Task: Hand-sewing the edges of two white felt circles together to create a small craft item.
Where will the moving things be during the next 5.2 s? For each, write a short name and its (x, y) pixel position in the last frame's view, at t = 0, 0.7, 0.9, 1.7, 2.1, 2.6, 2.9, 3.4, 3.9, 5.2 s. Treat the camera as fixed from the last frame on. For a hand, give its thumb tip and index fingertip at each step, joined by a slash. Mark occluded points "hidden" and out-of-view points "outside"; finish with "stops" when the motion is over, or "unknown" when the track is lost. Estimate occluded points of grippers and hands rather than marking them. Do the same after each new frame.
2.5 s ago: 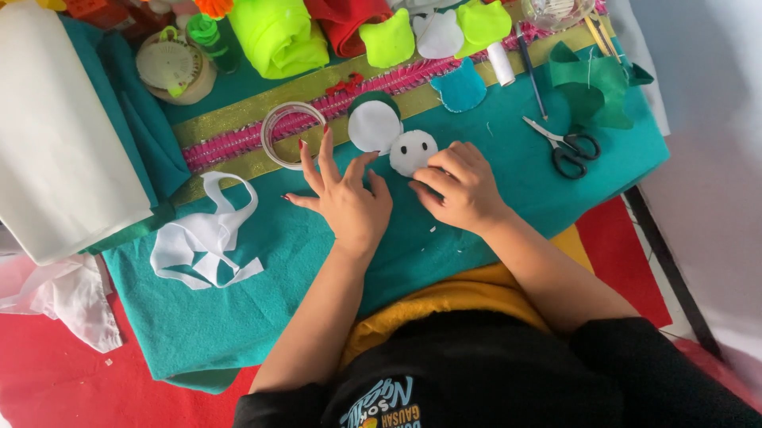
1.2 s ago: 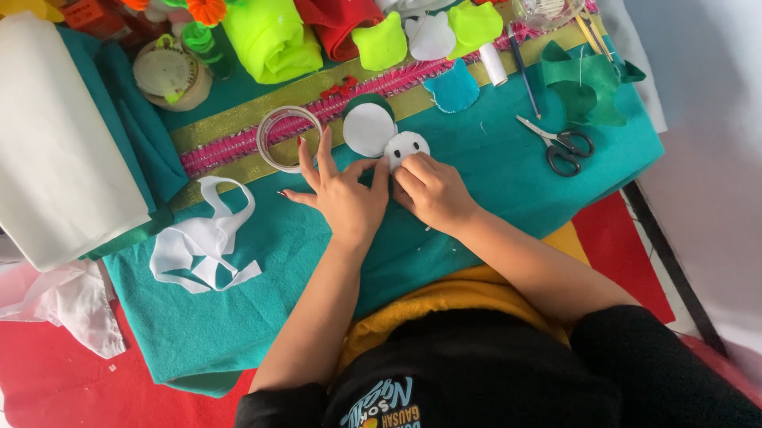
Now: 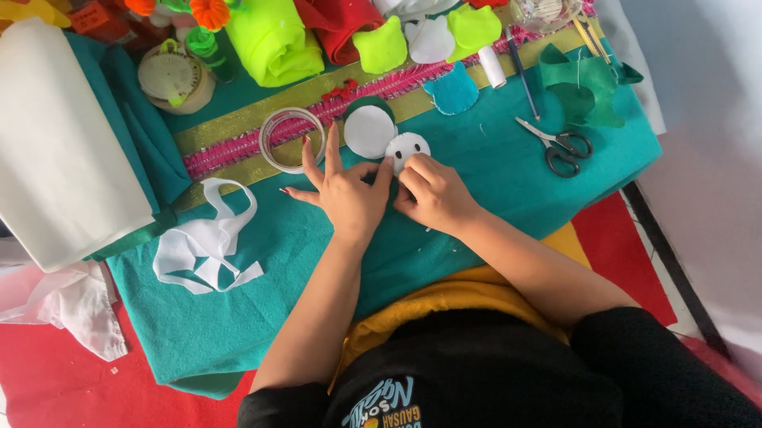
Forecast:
left hand: (383, 156)/(382, 176) (382, 155)/(381, 178) (382, 154)/(381, 177) (383, 155)/(383, 180) (383, 155)/(383, 179) (383, 156)/(382, 179) (384, 159)/(382, 180) (384, 171)/(384, 174) (382, 164)/(384, 167) (415, 167)/(413, 191)
right hand: (404, 181)/(410, 191) (395, 176)/(401, 183) (400, 174)/(403, 180) (399, 172)/(403, 180) (407, 183)/(411, 190) (400, 178)/(405, 188) (425, 181)/(433, 190) (438, 152)/(427, 141) (427, 155)/(423, 145) (432, 155)/(428, 148)

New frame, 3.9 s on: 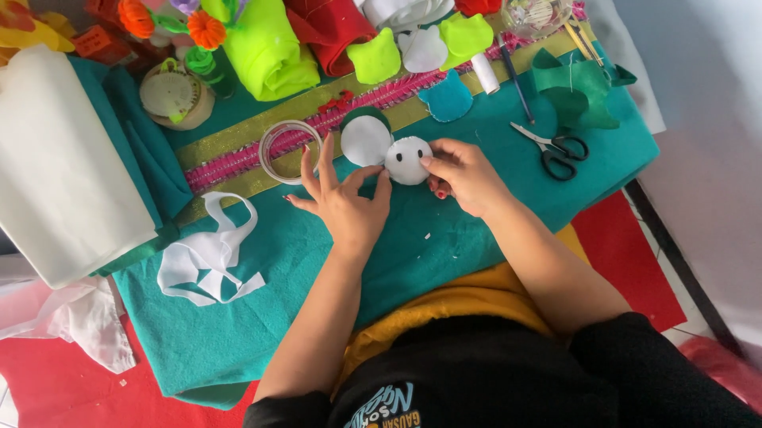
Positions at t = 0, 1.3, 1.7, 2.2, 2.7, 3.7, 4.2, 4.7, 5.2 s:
tiny black felt eye: (420, 153) (427, 155) (430, 152) (421, 151) (422, 147) (422, 148) (428, 148) (459, 142) (459, 142)
left hand: (379, 172)/(380, 175) (411, 175)/(409, 198) (417, 179)/(407, 189) (354, 153)/(364, 147) (368, 175)/(377, 143) (407, 174)/(379, 143) (405, 174)/(386, 135) (424, 194)/(429, 160) (425, 186)/(420, 160)
right hand: (423, 162)/(419, 152) (428, 162)/(424, 155) (431, 159)/(428, 153) (425, 156)/(426, 149) (426, 157)/(418, 154) (436, 140)/(437, 111) (434, 147)/(437, 109) (477, 115)/(487, 123) (552, 115)/(547, 112)

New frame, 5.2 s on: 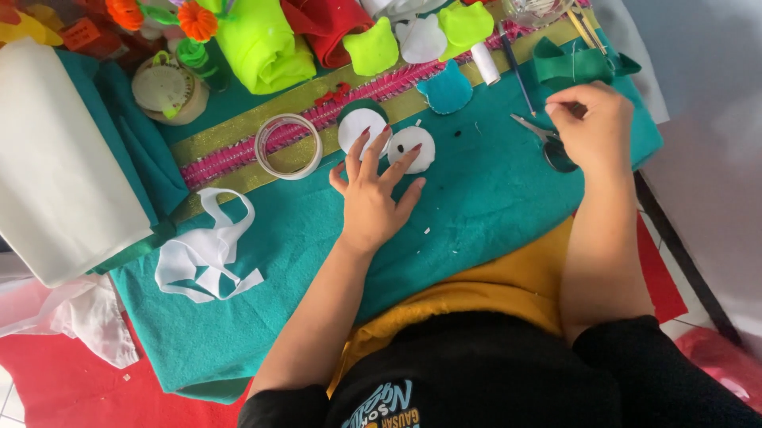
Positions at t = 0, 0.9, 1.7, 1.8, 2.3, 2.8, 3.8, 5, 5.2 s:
black-handled scissors: (547, 137) (542, 135) (524, 144) (488, 161) (421, 169) (443, 190) (443, 191) (388, 176) (390, 175)
left hand: (422, 178)/(417, 152) (416, 175)/(410, 149) (409, 174)/(401, 158) (423, 187)/(415, 173) (422, 191)/(421, 199) (441, 211)/(429, 215) (439, 212)/(431, 215) (380, 194)/(386, 213) (382, 195)/(385, 214)
right hand: (552, 104)/(547, 102) (549, 104)/(550, 104) (523, 166)/(533, 156) (491, 182)/(501, 162) (424, 208)/(445, 171) (460, 166)/(469, 159) (459, 164)/(457, 166) (420, 117)/(419, 117) (417, 124)/(415, 123)

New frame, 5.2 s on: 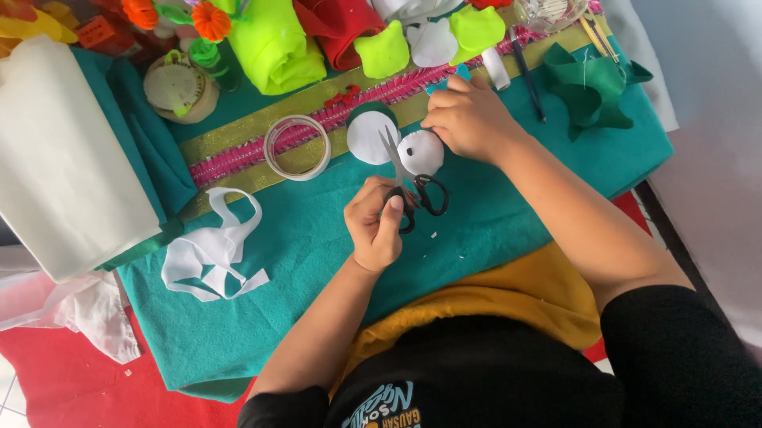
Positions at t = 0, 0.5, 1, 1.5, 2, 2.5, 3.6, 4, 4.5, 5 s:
black-handled scissors: (405, 178) (402, 178) (402, 173) (401, 172) (401, 171) (401, 172) (399, 172) (400, 171) (393, 166) (390, 164)
left hand: (394, 198)/(396, 217) (393, 195)/(401, 212) (393, 192)/(400, 212) (391, 193)/(401, 211) (392, 192)/(404, 206) (392, 192)/(401, 211) (390, 191)/(400, 207) (390, 191)/(405, 204) (383, 187)/(397, 206) (380, 184)/(396, 206)
right hand: (428, 127)/(426, 126) (463, 119)/(467, 121) (587, 117)/(600, 119) (600, 119)/(587, 120) (582, 122)/(585, 120) (580, 121)/(586, 122) (590, 114)/(591, 112) (602, 102)/(610, 118) (435, 227)/(437, 225) (490, 172)/(496, 174)

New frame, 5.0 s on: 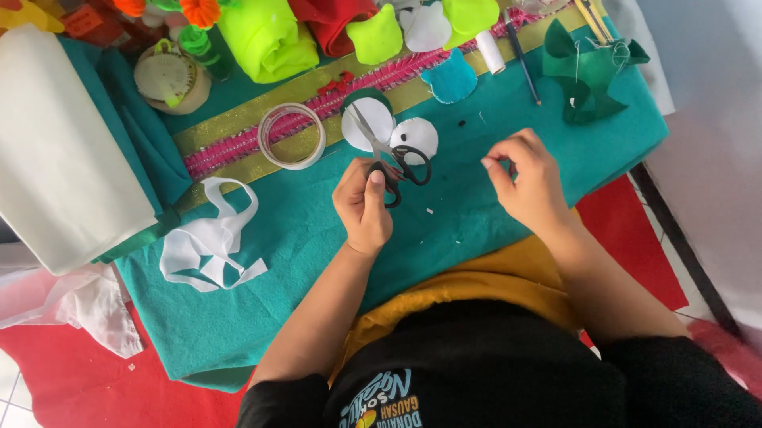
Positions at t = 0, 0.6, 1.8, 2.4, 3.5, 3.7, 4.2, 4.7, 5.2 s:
black-handled scissors: (383, 151) (381, 150) (417, 170) (496, 144) (496, 151) (507, 169) (470, 179) (454, 182) (452, 199)
roll of white tape: (292, 136) (292, 136) (292, 136) (290, 135) (435, 209) (429, 210) (427, 216) (435, 222) (434, 224)
left hand: (373, 171)/(390, 193) (370, 171)/(388, 193) (419, 202)/(406, 214) (300, 154)/(293, 161) (446, 242)/(424, 235) (442, 241)/(418, 242) (445, 245)/(418, 248) (456, 257)/(432, 252) (448, 256)/(432, 241)
right hand: (485, 158)/(490, 160) (433, 195)/(445, 196) (415, 203)/(411, 183) (457, 169)/(470, 154) (456, 185)/(484, 146) (461, 193)/(486, 158) (439, 196)/(463, 176) (447, 192)/(454, 172) (441, 190)/(455, 184)

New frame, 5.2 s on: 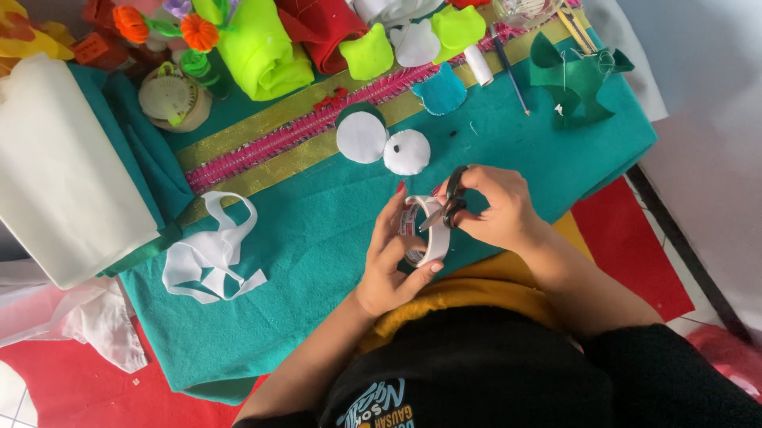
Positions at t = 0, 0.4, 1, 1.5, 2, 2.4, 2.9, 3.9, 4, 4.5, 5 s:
black-handled scissors: (444, 208) (452, 194) (485, 198) (484, 216) (489, 219) (487, 218) (487, 219) (487, 181) (481, 175) (474, 170) (474, 170)
roll of white tape: (425, 232) (432, 246) (429, 241) (427, 246) (429, 247) (429, 247) (429, 248) (299, 183) (280, 173) (290, 165) (290, 165)
left hand: (441, 264)/(426, 249) (456, 273)/(432, 224) (453, 264)/(441, 206) (445, 271)/(443, 214) (447, 273)/(447, 217) (446, 275)/(447, 217) (446, 274)/(447, 216) (334, 188)/(300, 154) (336, 181)/(292, 151) (433, 214)/(416, 186) (417, 192)/(394, 178)
right hand: (433, 199)/(446, 193) (437, 194)/(453, 185) (492, 230)/(495, 206) (492, 252)/(509, 235) (494, 254)/(510, 240) (493, 253)/(506, 243) (493, 248)/(515, 241) (511, 196)/(505, 158) (505, 206)/(501, 156) (477, 180)/(479, 165) (456, 166)/(458, 166)

